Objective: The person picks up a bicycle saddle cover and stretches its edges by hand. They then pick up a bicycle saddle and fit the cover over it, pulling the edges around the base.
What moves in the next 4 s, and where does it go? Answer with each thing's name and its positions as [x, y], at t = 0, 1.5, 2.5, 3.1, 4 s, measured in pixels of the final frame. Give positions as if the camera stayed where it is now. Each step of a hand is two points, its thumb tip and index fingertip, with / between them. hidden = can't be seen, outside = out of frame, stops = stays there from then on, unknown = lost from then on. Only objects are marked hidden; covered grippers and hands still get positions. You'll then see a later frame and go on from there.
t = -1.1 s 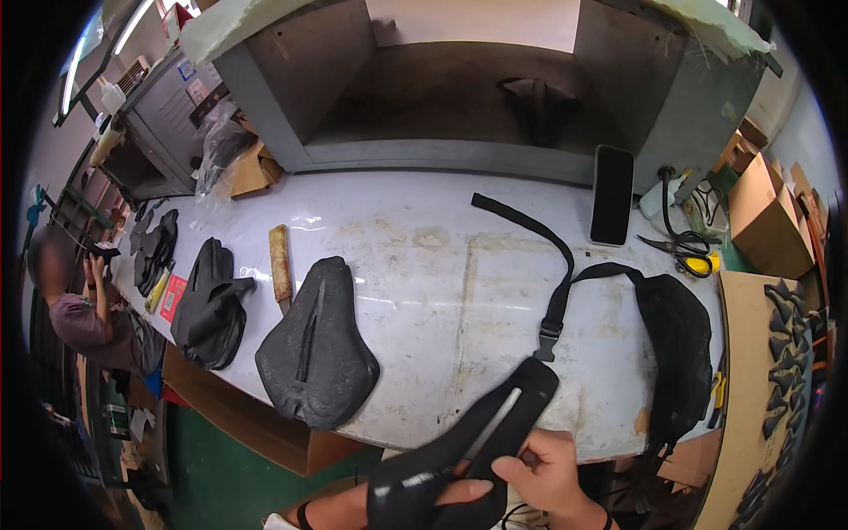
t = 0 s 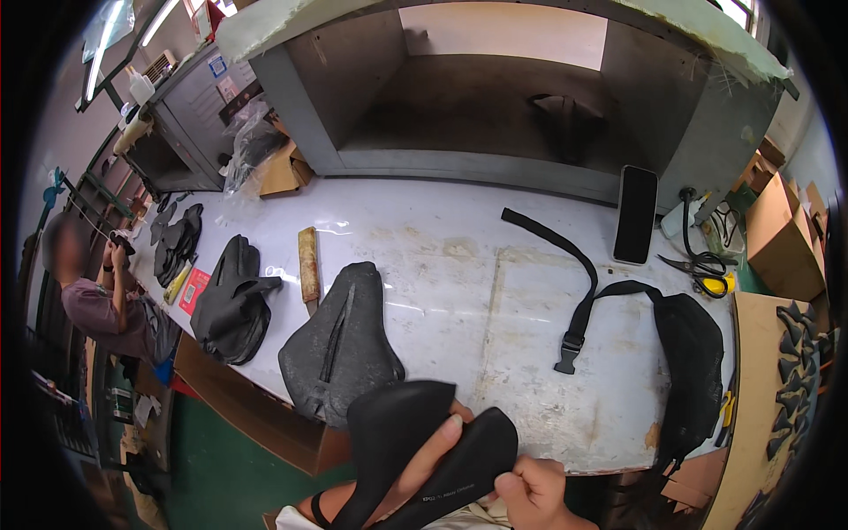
black bicycle saddle with center cutout: [417, 470] [447, 489] [433, 487] [480, 439] [412, 394]
left hand: [458, 423]/[470, 416] [496, 470]/[499, 409] [456, 455]/[486, 460] [476, 509]/[510, 465] [443, 436]/[438, 399]
right hand: [498, 476]/[506, 491] [526, 437]/[520, 455] [496, 504]/[478, 493] [507, 482]/[504, 474] [498, 477]/[531, 439]

